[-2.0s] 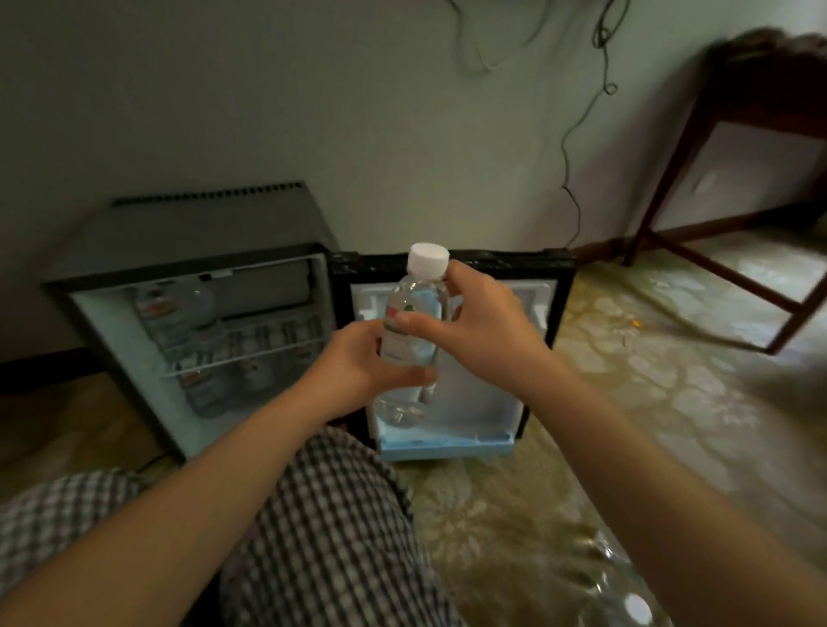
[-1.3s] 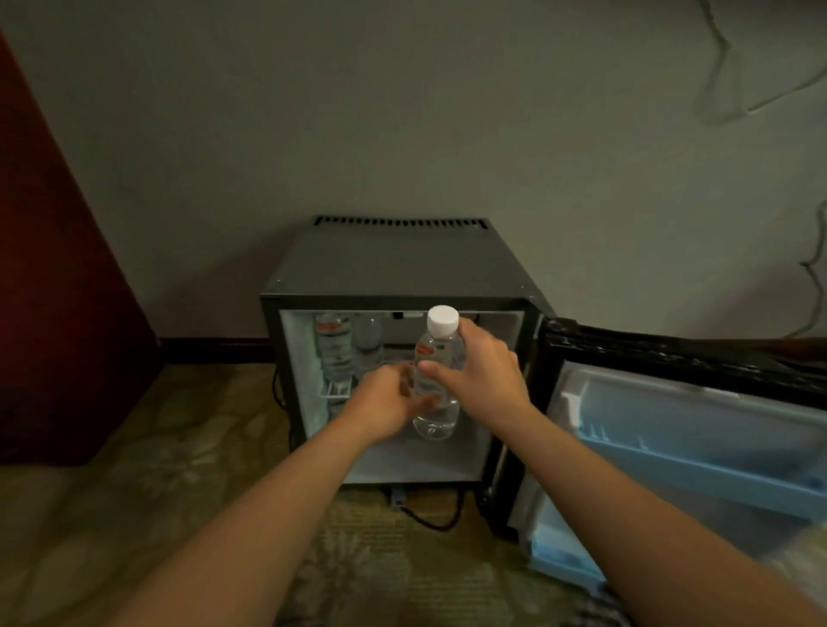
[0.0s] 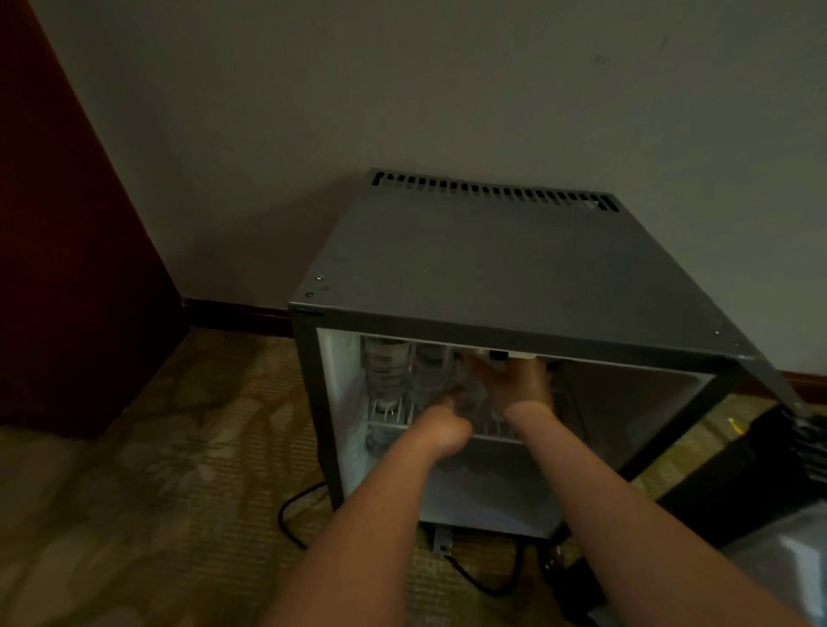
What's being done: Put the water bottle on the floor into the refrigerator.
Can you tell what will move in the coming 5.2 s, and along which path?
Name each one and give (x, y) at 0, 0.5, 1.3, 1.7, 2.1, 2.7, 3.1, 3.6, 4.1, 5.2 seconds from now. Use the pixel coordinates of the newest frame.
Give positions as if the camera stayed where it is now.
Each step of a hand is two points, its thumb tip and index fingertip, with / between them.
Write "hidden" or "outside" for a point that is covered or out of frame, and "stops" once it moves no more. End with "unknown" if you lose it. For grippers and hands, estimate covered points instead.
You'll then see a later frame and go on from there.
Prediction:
clear water bottle with white cap: hidden (568, 510) (642, 564) hidden hidden hidden hidden hidden hidden hidden
left hand: (468, 414)/(465, 387) (469, 416)/(464, 378) (516, 533)/(483, 538) outside outside unknown
right hand: (459, 354)/(487, 341) (468, 366)/(484, 355) (567, 500)/(556, 486) outside/(715, 586) outside unknown

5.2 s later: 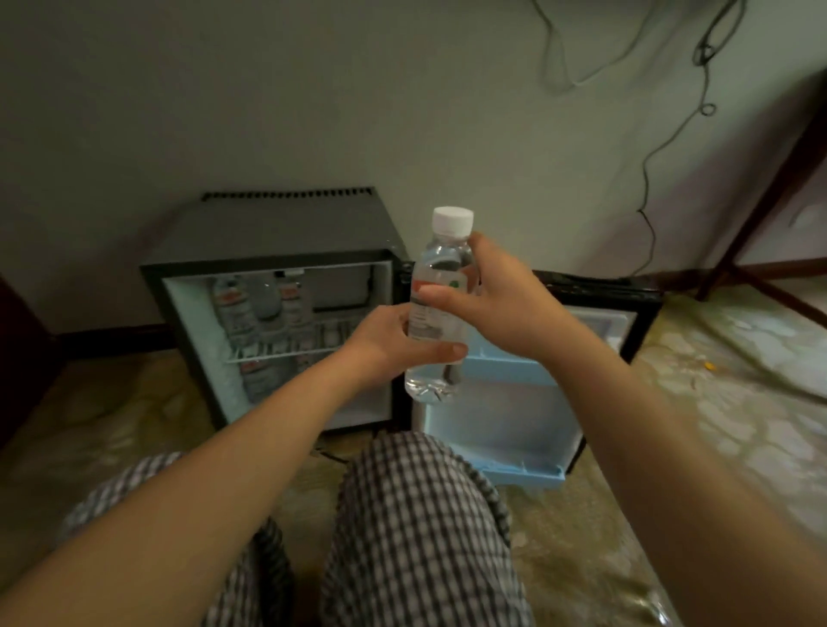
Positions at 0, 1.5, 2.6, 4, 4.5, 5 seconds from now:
clear water bottle with white cap: (439, 308) (323, 312) (323, 312) (326, 305) stops
left hand: (464, 350)/(456, 323) (316, 334)/(321, 320) (316, 339)/(320, 348) (608, 490)/(593, 487) outside outside
right hand: (413, 288)/(434, 246) (308, 307)/(321, 290) (323, 314)/(332, 304) (646, 491)/(638, 474) outside outside

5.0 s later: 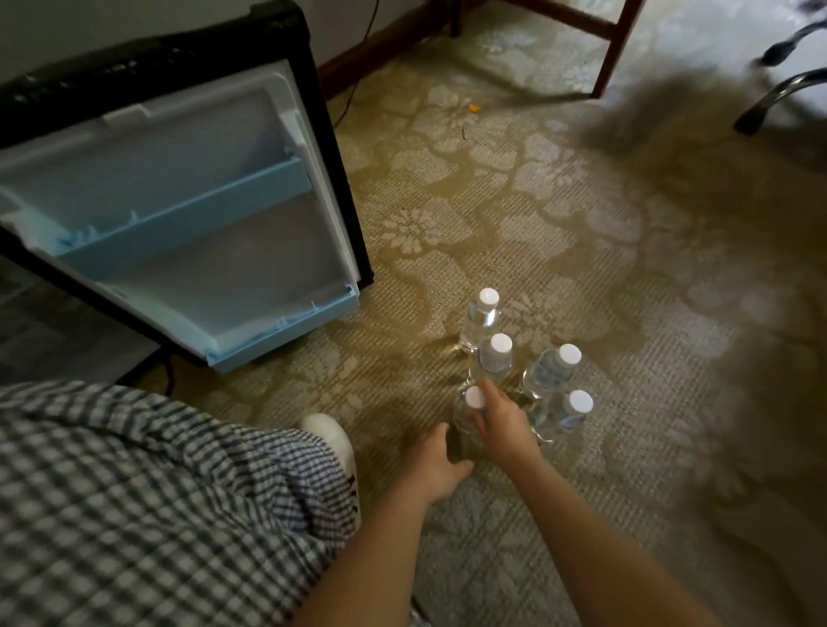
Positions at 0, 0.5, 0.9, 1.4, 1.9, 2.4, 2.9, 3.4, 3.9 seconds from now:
clear water bottle with white cap: (470, 412) (455, 367) (278, 294) outside outside outside outside outside outside
left hand: (475, 457)/(445, 418) (478, 403)/(455, 361) (356, 339)/(322, 295) outside outside outside outside outside outside
right hand: (470, 409)/(476, 393) (454, 338)/(458, 328) (232, 226)/(246, 189) outside outside outside outside outside outside

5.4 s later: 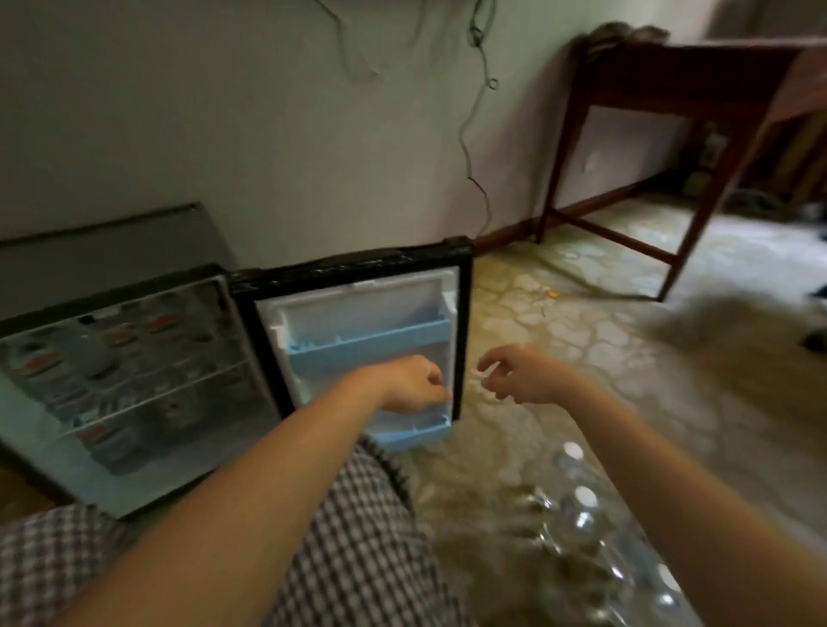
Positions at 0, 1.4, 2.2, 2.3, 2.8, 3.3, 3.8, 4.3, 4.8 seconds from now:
clear water bottle with white cap: (570, 520) (580, 498) (504, 325) (467, 308) (329, 339) (324, 397) (327, 410) (328, 416) (332, 410)
left hand: (451, 389)/(439, 394) (578, 539)/(556, 492) (518, 345)/(505, 322) (487, 324)/(472, 305) (353, 344)/(341, 325) (344, 407)/(331, 394) (336, 422)/(327, 428) (328, 428)/(324, 424) (341, 410)/(342, 419)
right hand: (483, 381)/(480, 372) (586, 487)/(592, 475) (489, 295)/(500, 275) (455, 276)/(467, 251) (315, 308)/(333, 301) (317, 383)/(329, 376) (322, 404)/(330, 391) (321, 412)/(334, 395) (358, 398)/(368, 387)

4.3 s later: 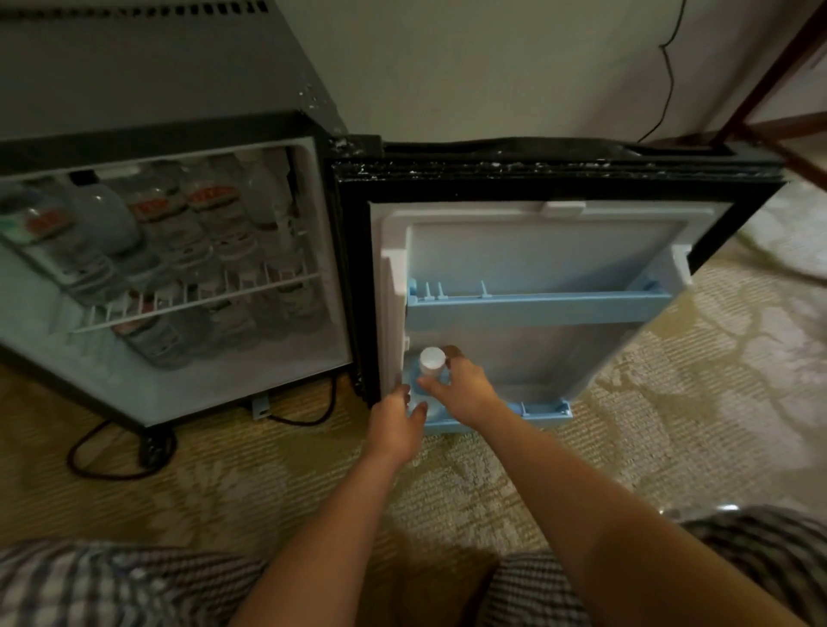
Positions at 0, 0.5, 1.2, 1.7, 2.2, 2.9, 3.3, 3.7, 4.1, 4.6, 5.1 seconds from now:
clear water bottle with white cap: outside outside outside outside outside outside outside outside outside (527, 366) (473, 380)
left hand: (423, 400)/(414, 386) (461, 398)/(457, 407) outside outside outside outside outside outside outside/(810, 328) (541, 392)/(511, 387) (477, 398)/(464, 384)
right hand: (418, 377)/(435, 352) (490, 386)/(497, 364) outside outside outside outside outside outside outside (536, 325)/(555, 322) (475, 365)/(492, 355)

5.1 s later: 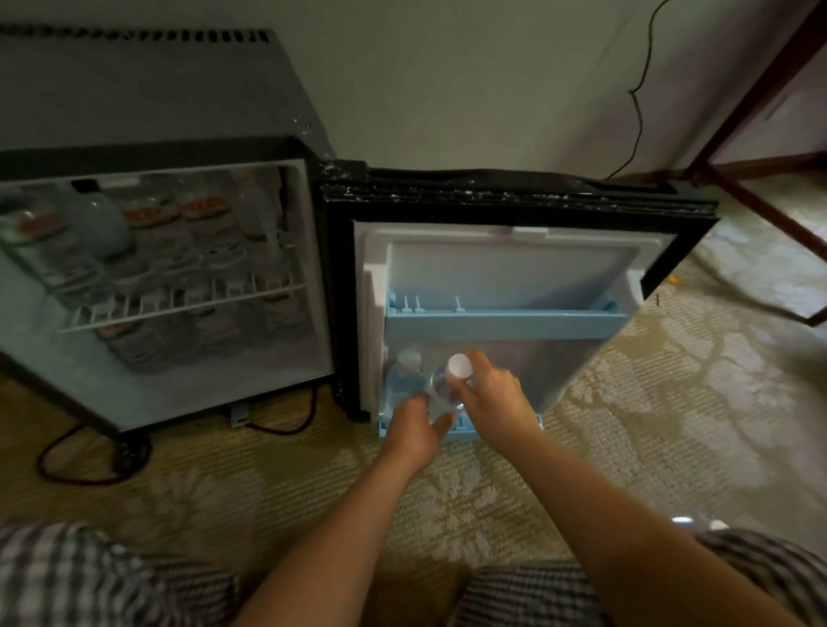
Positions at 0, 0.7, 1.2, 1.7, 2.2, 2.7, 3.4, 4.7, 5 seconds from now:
clear water bottle with white cap: outside outside outside outside outside outside outside (594, 350) (527, 377)
left hand: (450, 408)/(439, 395) (437, 407)/(435, 402) (461, 395)/(453, 413) (638, 397)/(606, 413) outside outside outside (611, 379)/(583, 389) (534, 394)/(510, 405)
right hand: (448, 376)/(465, 367) (444, 382)/(461, 359) (506, 411)/(514, 408) (685, 410)/(669, 401) outside outside outside (618, 304)/(632, 282) (522, 346)/(540, 316)

